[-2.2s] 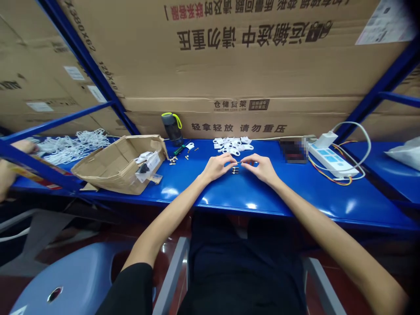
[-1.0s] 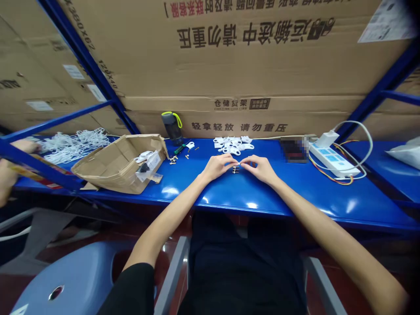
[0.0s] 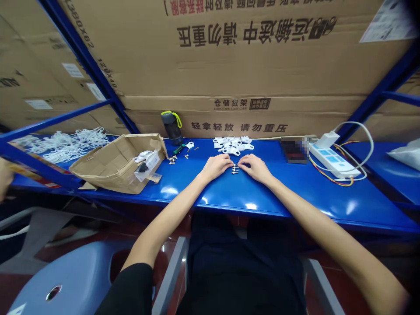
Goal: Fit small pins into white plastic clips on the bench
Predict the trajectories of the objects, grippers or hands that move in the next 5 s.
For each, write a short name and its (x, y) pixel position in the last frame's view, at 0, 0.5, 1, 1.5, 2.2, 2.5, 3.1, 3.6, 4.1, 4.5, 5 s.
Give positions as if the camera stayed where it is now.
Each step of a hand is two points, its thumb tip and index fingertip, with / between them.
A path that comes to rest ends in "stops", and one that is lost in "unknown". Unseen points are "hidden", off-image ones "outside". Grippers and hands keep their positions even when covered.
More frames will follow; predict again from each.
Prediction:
left hand: (233, 165)/(233, 165) (228, 164)/(228, 166) (225, 188)/(225, 176) (225, 182)/(225, 175) (225, 184)/(226, 177) (225, 184)/(226, 177) (225, 184)/(226, 177) (226, 184)/(226, 177) (225, 183)/(226, 177) (224, 180)/(226, 174) (213, 150)/(212, 138)
right hand: (238, 165)/(236, 167) (241, 165)/(238, 164) (248, 191)/(248, 175) (247, 189)/(247, 176) (248, 189)/(248, 176) (248, 189)/(248, 176) (248, 189)/(248, 176) (248, 189)/(248, 176) (248, 189)/(248, 176) (248, 188)/(247, 176) (233, 175)/(233, 160)

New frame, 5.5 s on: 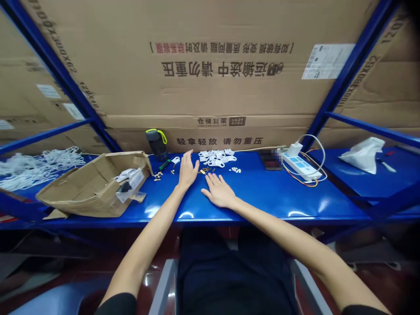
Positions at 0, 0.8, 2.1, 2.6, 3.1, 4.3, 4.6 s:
left hand: (198, 160)/(195, 150) (184, 157)/(183, 152) (213, 171)/(212, 172) (222, 174)/(221, 175) (225, 175)/(225, 173) (221, 170)/(221, 171) (221, 169)/(222, 170)
right hand: (201, 190)/(206, 177) (173, 187)/(179, 173) (234, 169)/(230, 168) (227, 176)/(224, 173) (227, 171)/(227, 173) (229, 169)/(227, 170) (228, 169)/(227, 168)

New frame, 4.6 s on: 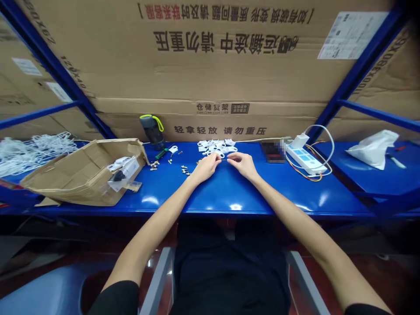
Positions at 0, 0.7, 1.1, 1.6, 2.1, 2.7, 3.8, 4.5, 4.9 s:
small brass pin with white collar: (222, 159) (225, 161) (226, 162) (226, 161) (226, 160) (225, 162) (223, 176) stops
left hand: (221, 161)/(221, 161) (223, 162)/(222, 162) (223, 162)/(224, 162) (223, 161)/(223, 161) (224, 161)/(224, 162) (224, 163)/(225, 164) (209, 160)/(208, 157) (209, 164)/(206, 163) (206, 164)/(204, 163)
right hand: (228, 160)/(227, 159) (226, 161)/(227, 161) (225, 162)/(227, 162) (227, 161)/(226, 160) (227, 161)/(227, 162) (227, 162)/(226, 163) (236, 157)/(235, 160) stops

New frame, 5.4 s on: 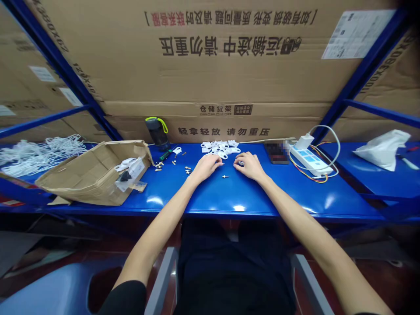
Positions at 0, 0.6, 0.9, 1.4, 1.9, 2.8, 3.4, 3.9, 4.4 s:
small white plastic clip: (234, 164) (230, 163) (230, 162) (230, 162) (230, 162) (232, 161) (230, 160) (231, 175) (230, 175)
right hand: (235, 164)/(234, 166) (231, 163)/(229, 164) (231, 162)/(229, 163) (231, 162)/(228, 162) (230, 162)/(229, 163) (233, 161)/(232, 163) (231, 160)/(230, 160) (232, 159)/(230, 160) (232, 177)/(230, 176)

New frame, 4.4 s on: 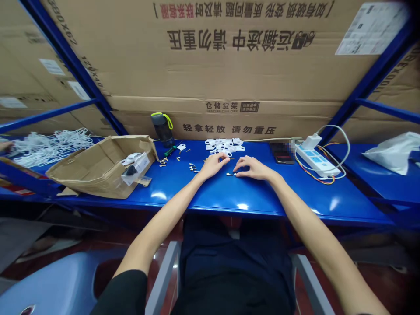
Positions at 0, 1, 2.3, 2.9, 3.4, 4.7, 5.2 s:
small white plastic clip: (234, 173) (237, 160) (235, 161) stops
right hand: (235, 175)/(234, 174) (237, 162)/(236, 160) stops

